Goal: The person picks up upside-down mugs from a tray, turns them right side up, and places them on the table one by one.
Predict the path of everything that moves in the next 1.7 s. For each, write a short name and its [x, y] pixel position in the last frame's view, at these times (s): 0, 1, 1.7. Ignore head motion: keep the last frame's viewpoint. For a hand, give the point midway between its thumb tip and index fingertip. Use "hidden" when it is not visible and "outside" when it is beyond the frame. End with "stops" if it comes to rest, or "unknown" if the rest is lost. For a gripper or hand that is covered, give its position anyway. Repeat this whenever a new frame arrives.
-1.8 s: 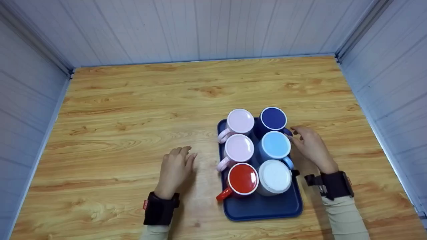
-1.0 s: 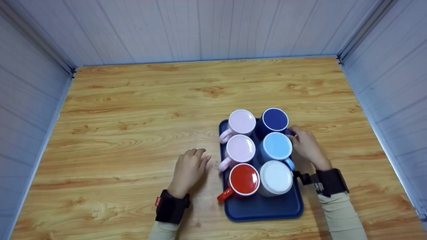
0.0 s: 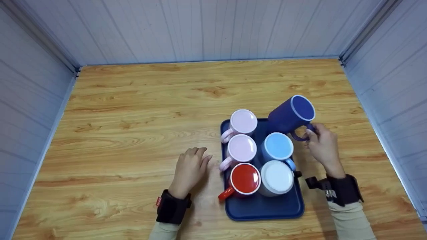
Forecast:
dark blue mug: [292, 114] [271, 122] [256, 123]
left hand: [206, 151] [243, 154] [249, 148]
right hand: [305, 129] [279, 143] [263, 145]

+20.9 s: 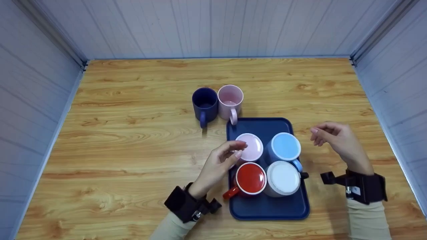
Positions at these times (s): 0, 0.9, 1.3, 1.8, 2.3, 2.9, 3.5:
left hand: [241, 148] [248, 153] [247, 154] [247, 153] [236, 148] stops
right hand: [310, 130] [299, 160] [294, 162] [294, 165] [294, 160] [295, 154] [298, 153]

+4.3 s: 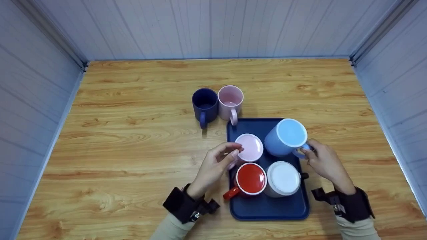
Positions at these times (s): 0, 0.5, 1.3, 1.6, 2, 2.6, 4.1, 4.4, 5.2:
light blue mug: [286, 137] [287, 136] [284, 131] [279, 130] [271, 128] [266, 129] [263, 131] [266, 129] [260, 116]
left hand: [238, 149] [239, 150] [245, 151] [251, 152] [255, 153] [256, 150] [255, 152] [255, 150] [252, 135]
right hand: [300, 148] [301, 148] [296, 149] [290, 150] [281, 149] [271, 152] [260, 159] [259, 158] [281, 154]

